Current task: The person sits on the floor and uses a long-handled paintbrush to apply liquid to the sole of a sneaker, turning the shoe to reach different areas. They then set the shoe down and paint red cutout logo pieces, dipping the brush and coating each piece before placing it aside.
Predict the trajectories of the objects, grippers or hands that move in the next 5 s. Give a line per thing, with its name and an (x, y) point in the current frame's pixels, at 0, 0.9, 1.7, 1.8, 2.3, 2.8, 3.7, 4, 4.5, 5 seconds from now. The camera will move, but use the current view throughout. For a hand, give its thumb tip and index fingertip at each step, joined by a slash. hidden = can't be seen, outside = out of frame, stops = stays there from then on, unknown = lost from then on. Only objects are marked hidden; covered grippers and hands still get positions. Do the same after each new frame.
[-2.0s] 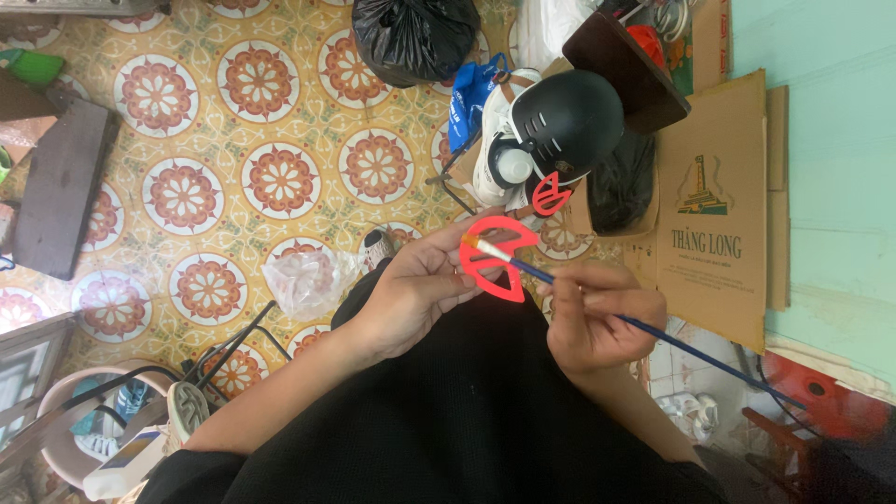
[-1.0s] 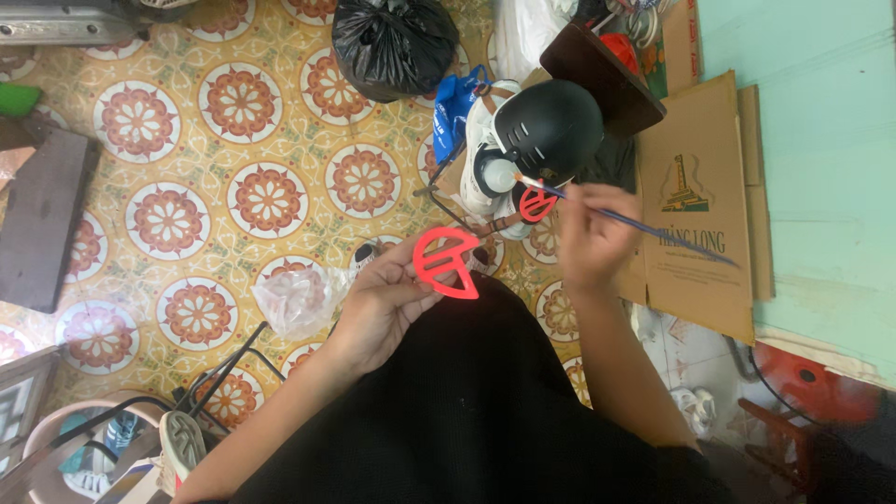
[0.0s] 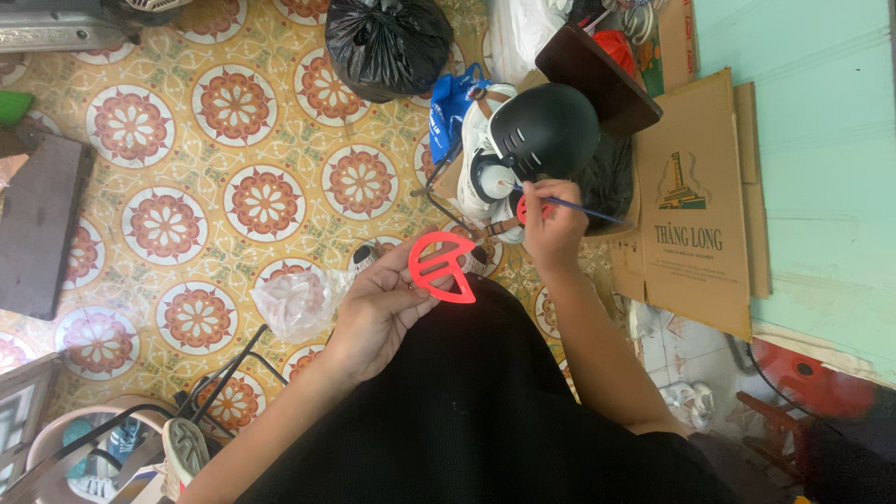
blue long-handled paintbrush: (563, 203) (604, 218) (628, 306) (621, 307) (639, 300) (660, 296) (641, 322) (647, 324) (624, 347) (626, 355)
red cutout logo piece: (441, 266) (455, 257) (472, 270) (473, 271) (468, 264) stops
left hand: (424, 292)/(435, 234) (438, 281)/(449, 217) (456, 292)/(474, 235) (453, 296)/(471, 234) (448, 291)/(468, 231) (447, 283)/(468, 225) (454, 287)/(469, 229) (451, 292)/(466, 227) stops
right hand: (520, 170)/(536, 179) (568, 178)/(584, 184) (578, 281)/(607, 286) (565, 280)/(594, 286) (586, 269)/(612, 279) (611, 264)/(636, 276) (600, 288)/(626, 300) (604, 280)/(628, 296) (565, 312)/(597, 316) (560, 312)/(589, 323)

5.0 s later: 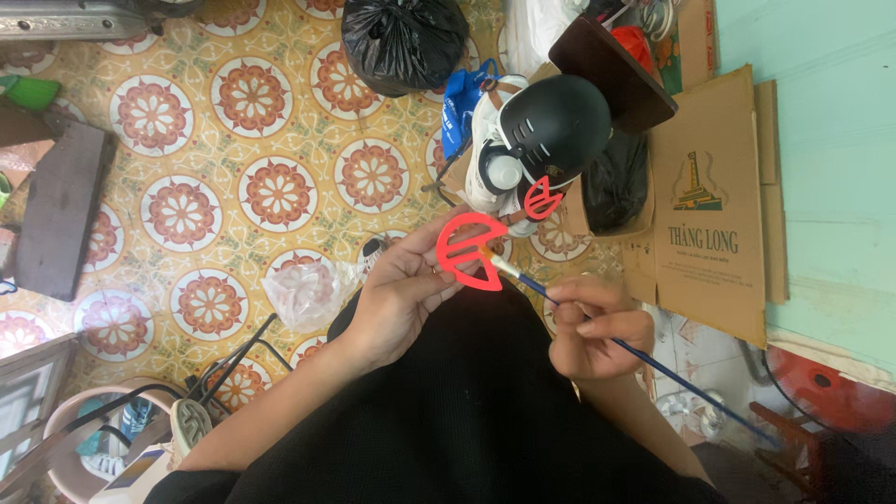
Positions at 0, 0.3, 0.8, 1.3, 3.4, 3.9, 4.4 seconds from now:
blue long-handled paintbrush: (630, 349) (625, 343) (636, 319) (570, 201) hidden hidden hidden
red cutout logo piece: (470, 251) (470, 250) (470, 246) (459, 230) outside outside outside
left hand: (450, 276)/(465, 214) (449, 275)/(464, 211) (448, 274)/(462, 210) (442, 252)/(452, 204) outside outside outside
right hand: (563, 304)/(593, 314) (567, 305)/(597, 312) (594, 291)/(624, 298) (543, 189)/(557, 172) unknown

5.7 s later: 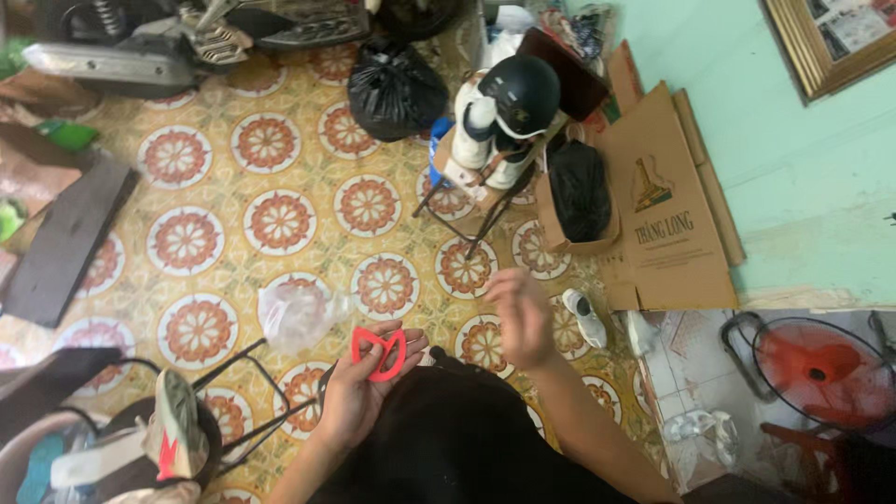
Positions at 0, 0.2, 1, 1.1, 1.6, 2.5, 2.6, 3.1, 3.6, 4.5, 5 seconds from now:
blue long-handled paintbrush: hidden (614, 221) (526, 58) (527, 61) (523, 58) (555, 50) (551, 50) (600, 37) (612, 34) stops
red cutout logo piece: (378, 353) (412, 299) (420, 127) (422, 124) (450, 112) (457, 113) (456, 112) (460, 87) (488, 74) (490, 74) (490, 83)
left hand: (376, 336)/(395, 316) (388, 274)/(428, 267) (390, 106)/(428, 108) (393, 102)/(429, 103) (415, 90)/(450, 91) (424, 90)/(454, 92) (425, 90)/(453, 90) (432, 65)/(460, 66) (460, 50)/(490, 54) (464, 49)/(493, 53) (463, 59)/(492, 62)
right hand: (499, 286)/(485, 286) (597, 208)/(571, 211) (489, 48)/(500, 44) (488, 50)/(498, 45) (485, 53)/(497, 44) (514, 45)/(526, 37) (513, 45)/(525, 38) (575, 29)/(586, 26) (576, 37)/(594, 34) (571, 44)/(590, 41) (582, 38)/(603, 35)

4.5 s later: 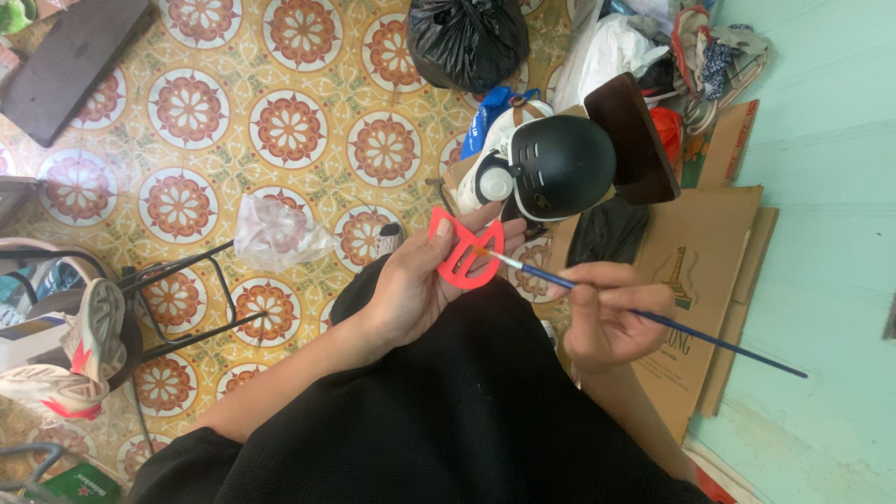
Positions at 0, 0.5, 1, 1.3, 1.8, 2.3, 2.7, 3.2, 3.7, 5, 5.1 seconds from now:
blue long-handled paintbrush: (640, 312) (651, 311) (643, 331) (642, 330) (642, 323) (650, 327) (643, 330) (656, 320) (644, 327) (640, 322) (637, 319)
red cutout logo piece: (469, 252) (467, 258) (462, 261) (461, 261) (462, 256) (463, 255) (462, 255) (463, 256) (456, 258) (451, 251) (447, 250)
left hand: (442, 215)/(497, 208) (440, 222)/(493, 215) (434, 225)/(489, 216) (434, 224)/(489, 216) (435, 221)/(489, 213) (438, 219)/(491, 213) (437, 217)/(492, 212) (436, 221)/(490, 216) (429, 221)/(487, 216) (423, 216)/(477, 207) (417, 214)/(468, 203)
right hand: (586, 281)/(615, 289) (604, 282)/(636, 289) (593, 298)/(620, 307) (589, 300)/(617, 306) (594, 300)/(623, 300) (599, 301)/(625, 304) (595, 303)/(622, 307) (606, 293)/(635, 301) (591, 302)/(621, 307) (598, 294)/(626, 302) (599, 289)/(623, 296)

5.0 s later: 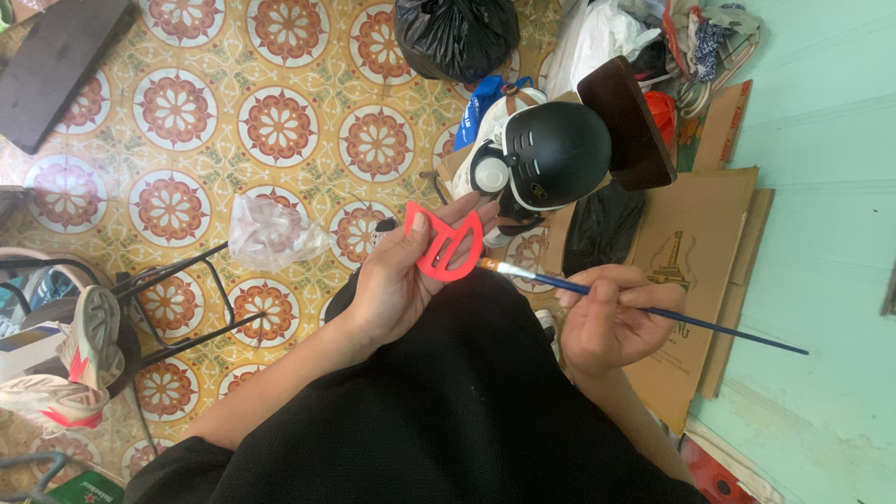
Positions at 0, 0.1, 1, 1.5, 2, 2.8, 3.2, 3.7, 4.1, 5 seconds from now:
blue long-handled paintbrush: (641, 308) (638, 305) (542, 202) (593, 201) (623, 248) (601, 316) (610, 314) (630, 295) (629, 300) (639, 243)
red cutout logo piece: (447, 244) (443, 242) (399, 225) (407, 221) (420, 208) (440, 207) (439, 216) (438, 225) (441, 228) (413, 215)
left hand: (417, 208)/(472, 197) (411, 206)/(462, 194) (345, 194)/(405, 170) (357, 191)/(412, 163) (366, 174)/(425, 148) (380, 175)/(441, 141) (378, 184)/(445, 150) (377, 191)/(443, 159) (380, 192)/(448, 164) (356, 187)/(408, 152)
right hand: (598, 281)/(626, 289) (598, 277)/(623, 283) (498, 174)/(511, 176) (547, 167)/(564, 172) (585, 220)/(604, 225) (557, 293)/(583, 297) (564, 292)/(590, 295) (586, 272)/(612, 275) (589, 266)/(613, 274) (582, 208)/(603, 216)

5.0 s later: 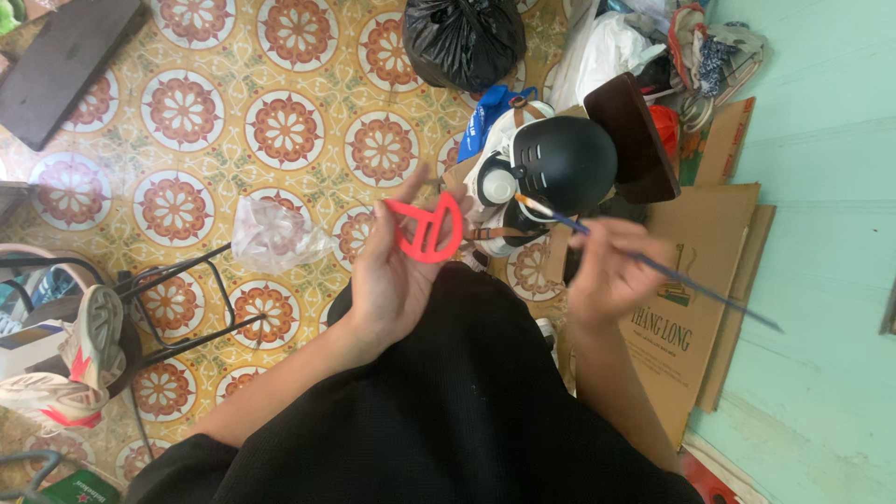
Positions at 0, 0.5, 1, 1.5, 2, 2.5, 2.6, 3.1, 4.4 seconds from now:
blue long-handled paintbrush: (647, 262) (544, 210) (585, 212) (592, 216) (585, 228) (611, 299) (608, 298) (600, 300) (604, 320)
red cutout logo piece: (427, 228) (409, 232) (419, 229) (435, 226) (445, 226) (476, 247) (478, 249) (481, 257) (477, 256)
left hand: (374, 201)/(424, 167) (355, 208)/(399, 175) (369, 204)/(413, 173) (390, 197)/(431, 168) (397, 193)/(444, 166) (449, 227)/(490, 194) (459, 249)/(494, 198) (462, 261)/(497, 205) (437, 279)/(495, 203)
right hand: (592, 226)/(612, 234) (502, 186)/(516, 190) (543, 181)/(559, 186) (556, 186)/(573, 188) (551, 198)/(567, 201) (565, 273)/(599, 281) (557, 269)/(590, 278) (548, 269)/(578, 281) (543, 277)/(575, 291)

